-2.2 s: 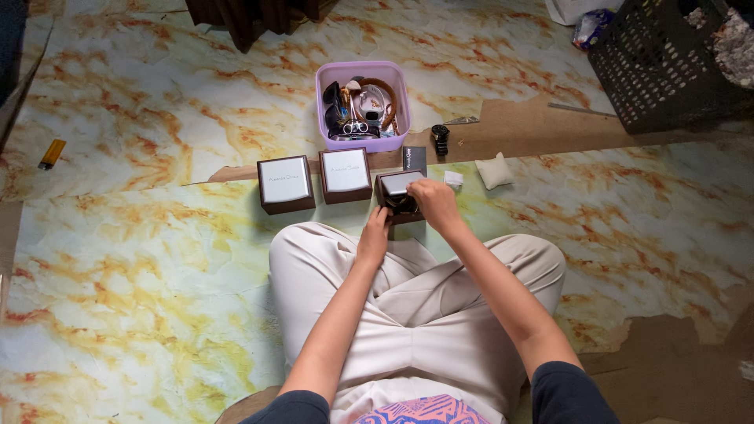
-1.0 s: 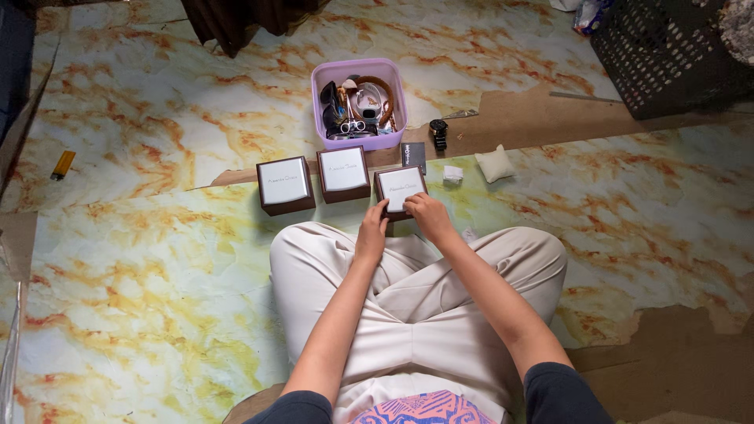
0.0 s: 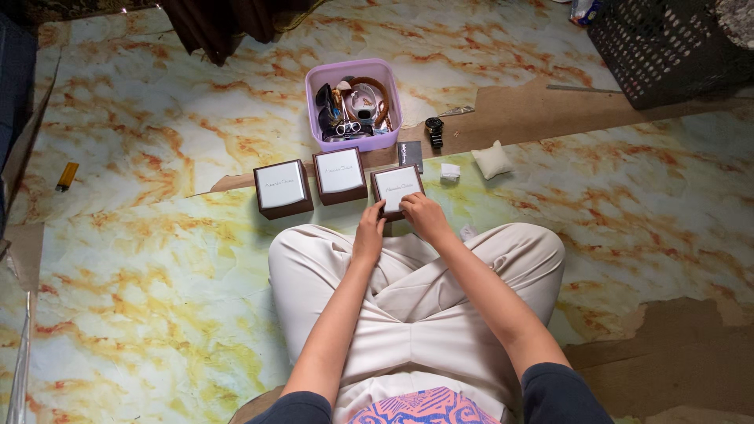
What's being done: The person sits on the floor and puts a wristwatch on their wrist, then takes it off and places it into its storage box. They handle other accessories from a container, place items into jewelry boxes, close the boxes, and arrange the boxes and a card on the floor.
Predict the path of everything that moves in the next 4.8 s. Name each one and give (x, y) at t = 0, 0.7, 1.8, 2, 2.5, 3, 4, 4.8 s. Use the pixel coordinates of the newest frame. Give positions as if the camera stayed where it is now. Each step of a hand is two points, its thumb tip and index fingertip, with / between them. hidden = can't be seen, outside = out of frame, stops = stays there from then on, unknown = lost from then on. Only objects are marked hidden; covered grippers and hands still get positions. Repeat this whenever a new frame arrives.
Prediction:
brown watch box with silver lid: (398, 191) (398, 196) (403, 213) (403, 213) (403, 213) (403, 213) (395, 199) (400, 195)
dark gray card: (410, 155) (410, 155) (411, 166) (412, 166) (421, 166) (425, 161) stops
left hand: (386, 213)/(386, 191) (365, 186)/(370, 178) (400, 152)/(403, 171) (404, 152)/(406, 172) (421, 154)/(418, 169) (432, 162)/(424, 165) (431, 202)/(412, 167) (406, 213)/(377, 187)
right hand: (398, 209)/(394, 202) (416, 166)/(414, 152) (417, 167)/(416, 154) (417, 168)/(415, 155) (422, 163)/(424, 152) (425, 164)/(426, 157) (405, 172)/(402, 149) (403, 217)/(406, 164)

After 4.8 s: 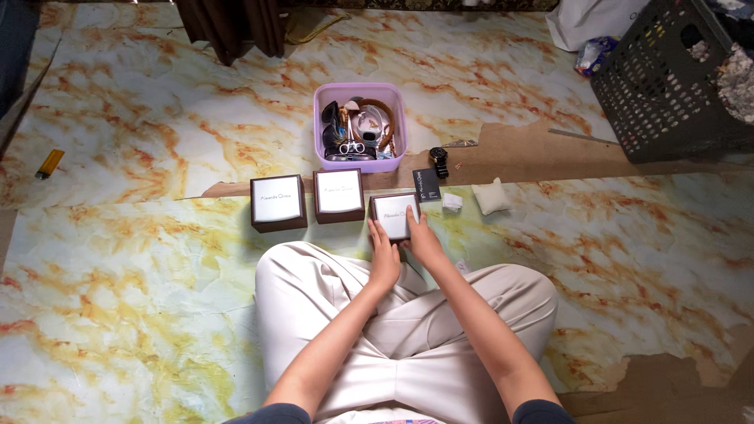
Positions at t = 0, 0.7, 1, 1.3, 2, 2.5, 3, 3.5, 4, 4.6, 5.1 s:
brown watch box with silver lid: (395, 218) (390, 207) (390, 202) (389, 197) (389, 193) (389, 191) (389, 190) (383, 186) stops
left hand: (399, 236)/(373, 207) (384, 225)/(362, 213) (351, 204)/(327, 188) (347, 193)/(303, 180) (349, 198)/(310, 186) (350, 198)/(312, 185) (349, 197)/(310, 185) (274, 213)/(270, 203) (251, 212)/(252, 208) (279, 208)/(289, 206) (275, 215)/(274, 207)
right hand: (396, 240)/(404, 188) (391, 230)/(401, 182) (392, 228)/(399, 180) (392, 224)/(398, 174) (394, 222)/(398, 173) (394, 222)/(398, 172) (393, 217)/(402, 168) (345, 224)/(351, 182) (291, 214)/(313, 177) (294, 210)/(305, 197) (295, 216)/(307, 196)

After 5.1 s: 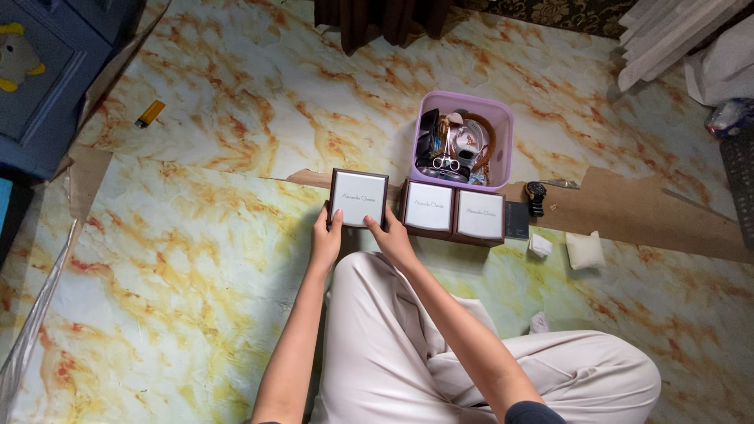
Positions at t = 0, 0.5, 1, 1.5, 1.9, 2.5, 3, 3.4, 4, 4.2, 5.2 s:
brown watch box with silver lid: (358, 199) (434, 190) (515, 242) (482, 253) (469, 255) (473, 258) (474, 260) (474, 261) (473, 261) (473, 262) (476, 270)
left hand: (341, 206)/(340, 197) (402, 209)/(386, 179) (463, 260)/(460, 225) (444, 266)/(442, 225) (439, 264)/(434, 227) (443, 265)/(439, 229) (444, 267)/(444, 235) (441, 266)/(444, 235) (440, 265)/(443, 235) (439, 264)/(444, 235) (442, 271)/(446, 239)
right hand: (362, 213)/(375, 194) (433, 211)/(459, 187) (511, 256)/(526, 244) (487, 266)/(498, 257) (470, 268)/(490, 253) (462, 289)/(476, 231) (465, 290)/(473, 234) (465, 288)/(474, 233) (470, 285)/(476, 234) (471, 281)/(476, 234) (501, 247)/(497, 244)

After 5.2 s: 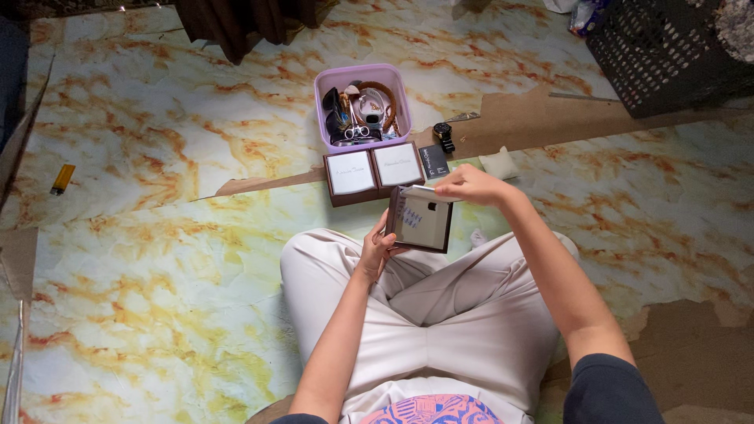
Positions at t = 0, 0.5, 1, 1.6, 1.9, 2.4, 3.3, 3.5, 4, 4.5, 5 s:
brown watch box with silver lid: (421, 219) (424, 221) (418, 216) (385, 198) (380, 188) (378, 186) (375, 177) (374, 172) (368, 171) stops
left hand: (396, 233)/(394, 206) (399, 235)/(397, 208) (392, 231)/(391, 208) (363, 216)/(370, 207) (360, 202)/(353, 193) (367, 200)/(351, 185) (357, 194)/(346, 180) (356, 186)/(346, 171) (351, 187)/(339, 172) (361, 196)/(334, 177) (416, 186)/(402, 162)
right hand: (438, 193)/(437, 193) (437, 177)/(460, 187) (443, 150)/(423, 162) (406, 203)/(407, 187) (403, 191)/(399, 176) (403, 192)/(403, 174) (400, 187)/(401, 164) (399, 181)/(399, 161) (389, 180)/(390, 159) (396, 186)/(407, 164) (454, 148)/(463, 131)

